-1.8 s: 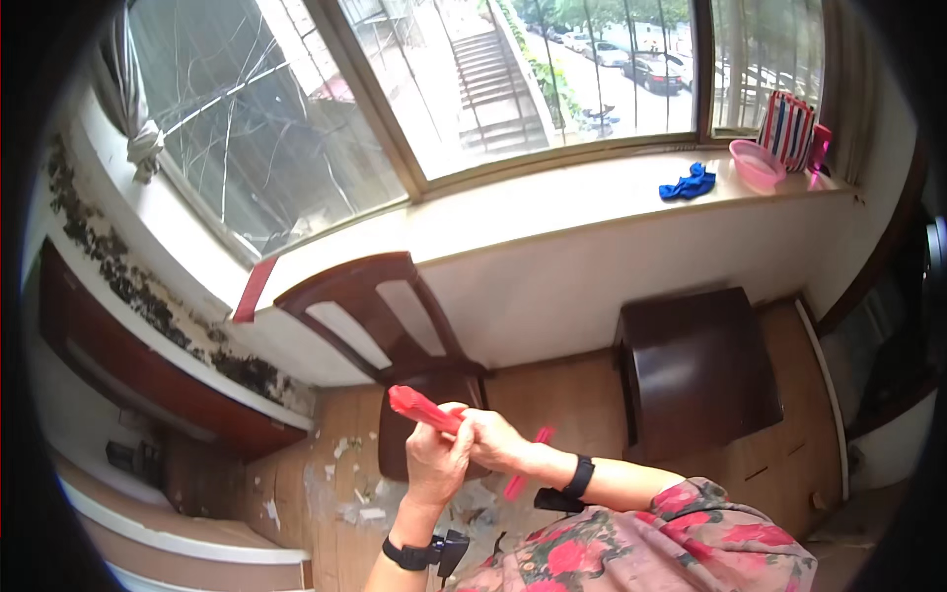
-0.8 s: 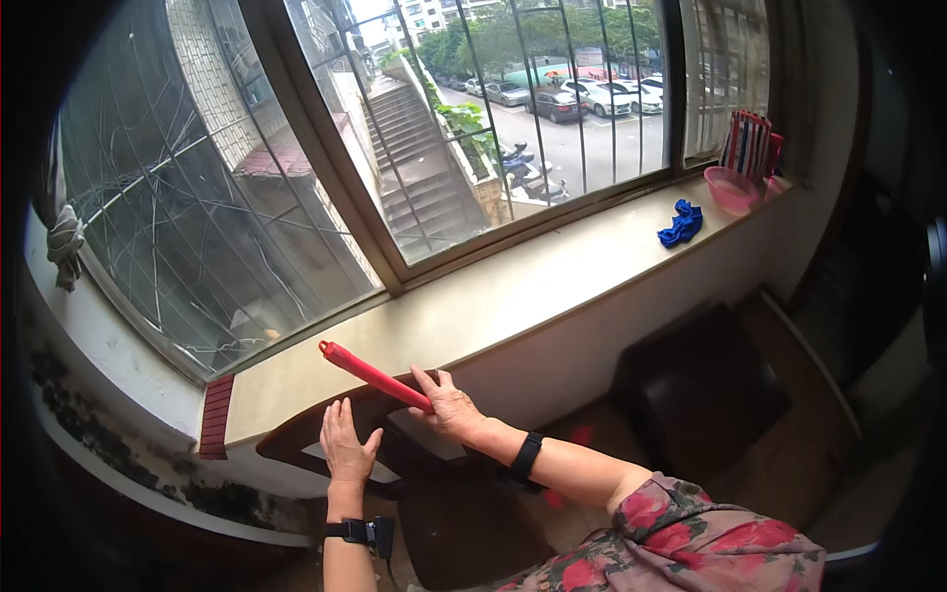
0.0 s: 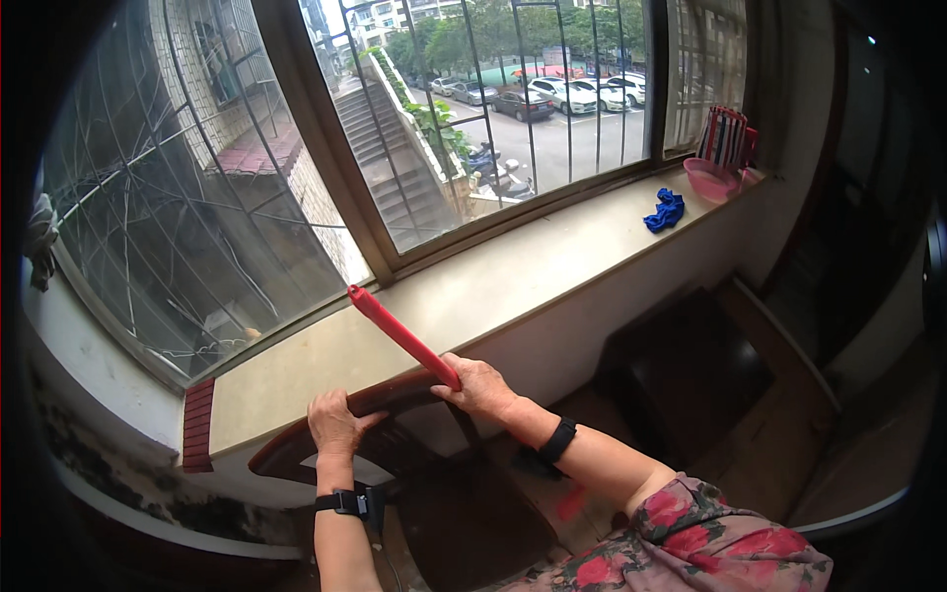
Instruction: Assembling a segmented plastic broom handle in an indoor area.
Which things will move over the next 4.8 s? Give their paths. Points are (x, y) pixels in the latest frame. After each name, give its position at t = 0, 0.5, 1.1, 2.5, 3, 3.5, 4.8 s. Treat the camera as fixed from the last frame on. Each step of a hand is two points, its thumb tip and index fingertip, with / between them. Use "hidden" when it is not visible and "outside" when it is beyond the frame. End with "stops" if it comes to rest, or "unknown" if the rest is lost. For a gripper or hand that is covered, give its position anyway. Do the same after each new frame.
red plastic broom: (451, 380) (534, 440) (673, 450) (710, 500) (740, 505) (757, 475) (592, 451)
dark wooden chair: (422, 456) (441, 489) (497, 500) (518, 507) (545, 513) (583, 485) (497, 450)
left hand: (382, 416)/(346, 409) (443, 466)/(390, 470) (586, 465)/(533, 479) outside/(401, 549) outside/(413, 569) (448, 562)/(455, 527) (363, 423)/(343, 423)
right hand: (434, 389)/(442, 370) (510, 447)/(516, 426) (651, 453)/(657, 432) (694, 491)/(698, 462) (724, 501)/(734, 470) (735, 456)/(739, 429) (568, 451)/(569, 422)

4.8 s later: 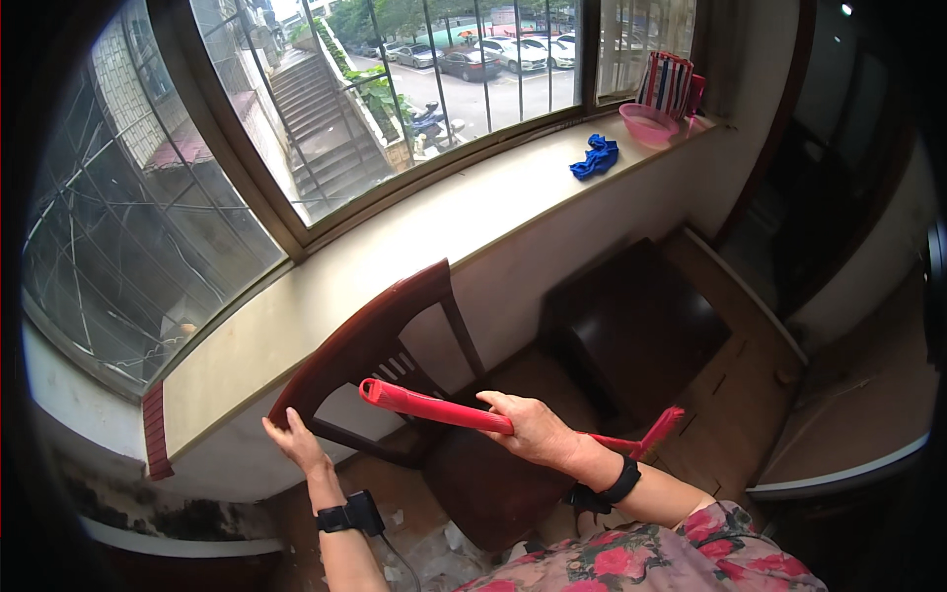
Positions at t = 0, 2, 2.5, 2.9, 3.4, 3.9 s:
red plastic broom: (511, 426) (629, 525) (602, 574) outside outside outside
left hand: (287, 408)/(273, 410) (604, 578)/(597, 579) outside outside outside outside
right hand: (484, 427)/(483, 395) (601, 555)/(603, 546) outside/(584, 588) outside outside outside

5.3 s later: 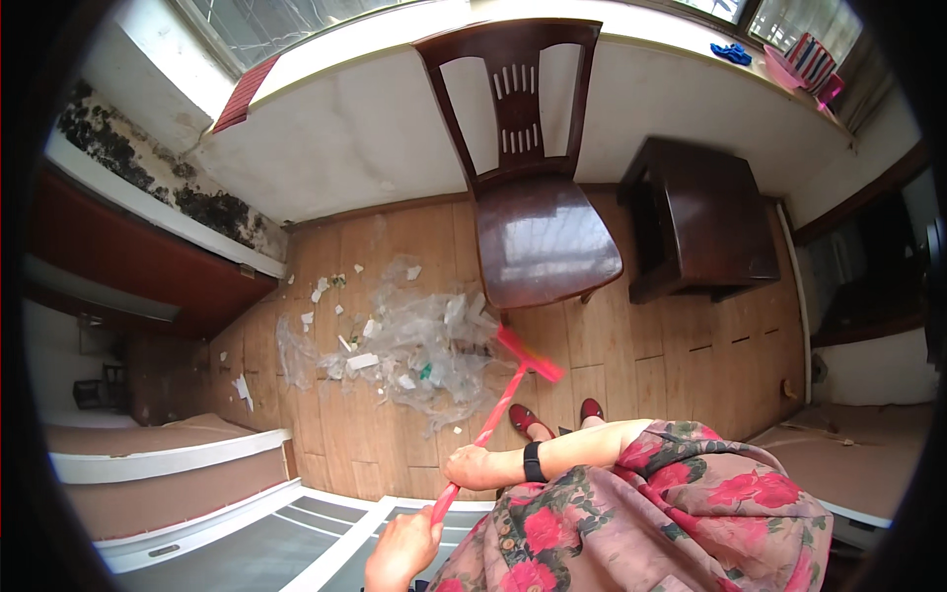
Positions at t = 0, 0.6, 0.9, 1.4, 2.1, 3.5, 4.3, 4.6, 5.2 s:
red plastic broom: (479, 441) (493, 378) (509, 345) (550, 200) (521, 164) (502, 177) (503, 238) (491, 292) (495, 330)
dark wooden chair: (524, 181) (524, 181) (524, 181) (521, 161) (542, 166) (590, 169) (581, 166) stops
left hand: (439, 525)/(431, 516) (464, 444)/(460, 434) (538, 375)/(526, 343) (558, 174)/(544, 201) (501, 137)/(501, 173) (495, 150)/(493, 201) (521, 232)/(507, 276) (506, 270)/(498, 302) (507, 292)/(502, 317)
right hand: (458, 478)/(465, 473) (471, 412)/(466, 403) (484, 360)/(465, 355) (459, 46)/(460, 23) (493, 27)/(515, 31) (605, 10)/(613, 16) (594, 26)/(591, 1) (585, 53)/(578, 29) (499, 358)/(489, 351)

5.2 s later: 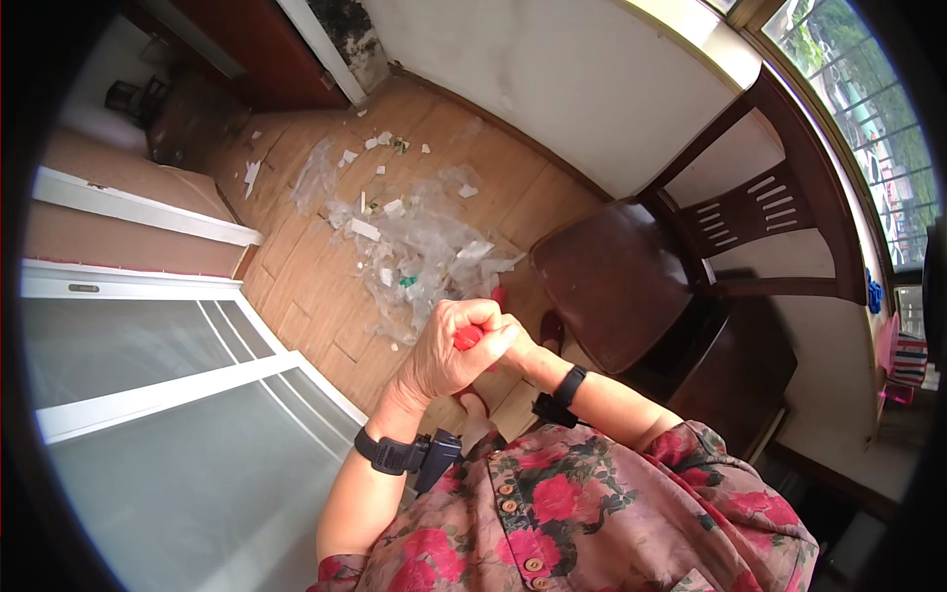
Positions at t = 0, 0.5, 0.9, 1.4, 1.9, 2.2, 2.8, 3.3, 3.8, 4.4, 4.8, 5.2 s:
red plastic broom: (476, 329) (478, 316) (456, 262) (445, 332) (449, 314) (472, 339) (438, 401) (405, 347) (384, 384) (391, 354) (396, 351) (385, 263)
pile of clear plastic wrap and paper scraps: (419, 249) (425, 244) (429, 230) (432, 213) (396, 230) (395, 244) (395, 244) (354, 262) (312, 299) (301, 309) (306, 287) (305, 237)
left hand: (507, 331)/(483, 347) (491, 307)/(467, 334) (463, 252)/(449, 275) (431, 328)/(411, 342) (448, 370)/(431, 318) (493, 347)/(461, 302) (451, 389)/(440, 384) (428, 329)/(418, 312) (414, 354)/(412, 348) (425, 330)/(425, 324) (422, 329)/(424, 334) (423, 246)/(416, 238)
right hand: (465, 342)/(463, 327) (466, 327)/(469, 320) (448, 274)/(452, 273) (451, 339)/(452, 341) (442, 336)/(443, 329) (475, 357)/(472, 348) (450, 402)/(438, 393) (407, 364)/(388, 354) (393, 381)/(383, 374) (394, 368)/(384, 358) (388, 350)/(385, 347) (386, 268)/(368, 263)

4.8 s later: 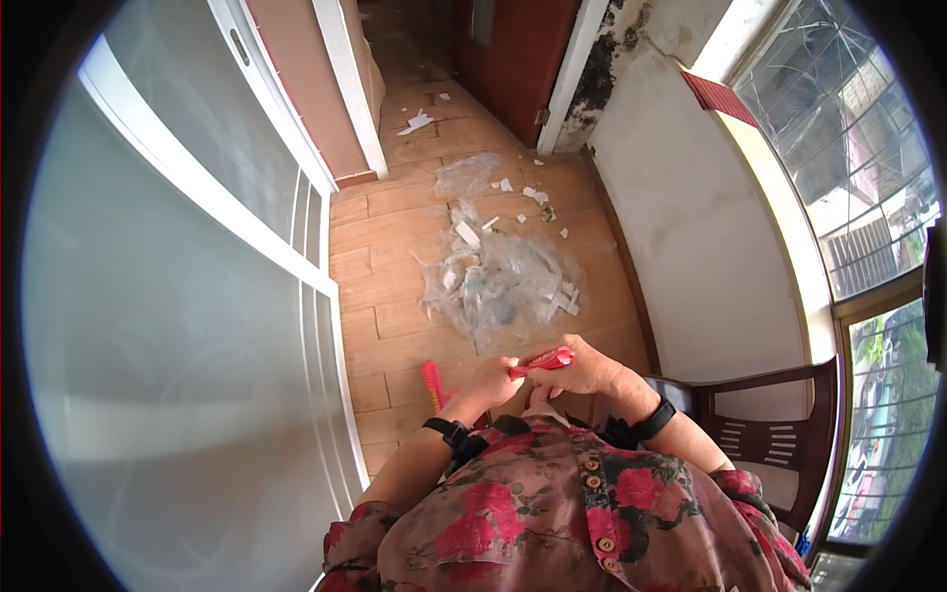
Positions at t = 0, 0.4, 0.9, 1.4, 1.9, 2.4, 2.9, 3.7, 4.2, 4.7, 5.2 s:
red plastic broom: (506, 376) (565, 314) (525, 315) (582, 288) (628, 266) (580, 265) (553, 239) (519, 193) (501, 214) (555, 194) (494, 234)
pile of clear plastic wrap and paper scraps: (503, 278) (530, 245) (555, 222) (564, 205) (583, 191) (617, 182) (577, 177) (538, 152) (538, 151) (542, 219) (537, 256)
left hand: (523, 373)/(517, 377) (581, 321)/(580, 312) (538, 317)/(531, 320) (585, 298)/(585, 302) (634, 281)/(631, 278) (581, 283)/(574, 287) (560, 258)/(557, 261) (538, 217)/(538, 216) (521, 245)/(520, 242) (569, 229)/(575, 223) (503, 256)/(503, 253)
right hand: (533, 376)/(522, 371) (592, 326)/(579, 311) (564, 307)/(550, 299) (621, 286)/(609, 276) (667, 268)/(658, 254) (639, 259)/(622, 245) (594, 230)/(587, 225) (565, 186)/(555, 175) (558, 206)/(549, 198) (602, 185)/(597, 175) (537, 238)/(536, 233)

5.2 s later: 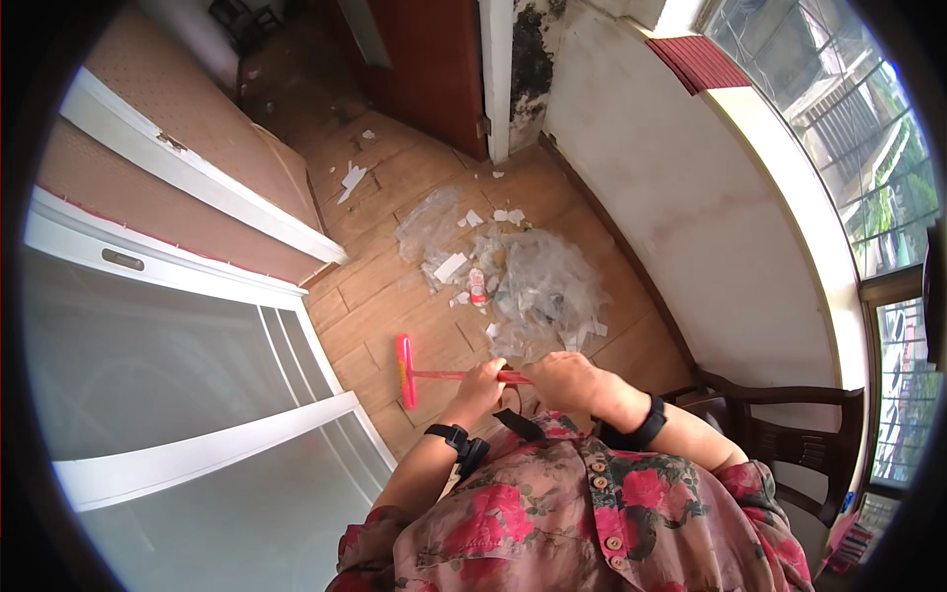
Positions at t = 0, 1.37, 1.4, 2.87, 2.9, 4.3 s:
red plastic broom: (488, 376) (435, 314) (439, 308) (392, 260) (392, 263) (469, 293)
pile of clear plastic wrap and paper scraps: (536, 289) (536, 289) (536, 289) (536, 289) (536, 289) (534, 267)
left hand: (505, 377)/(503, 372) (463, 322)/(463, 317) (468, 316)/(467, 312) (430, 279)/(430, 276) (428, 283)/(429, 280) (497, 316)/(506, 300)
right hand: (539, 395)/(535, 382) (490, 315)/(490, 316) (494, 308)/(494, 309) (435, 263)/(441, 255) (435, 268)/(441, 260) (507, 341)/(514, 325)

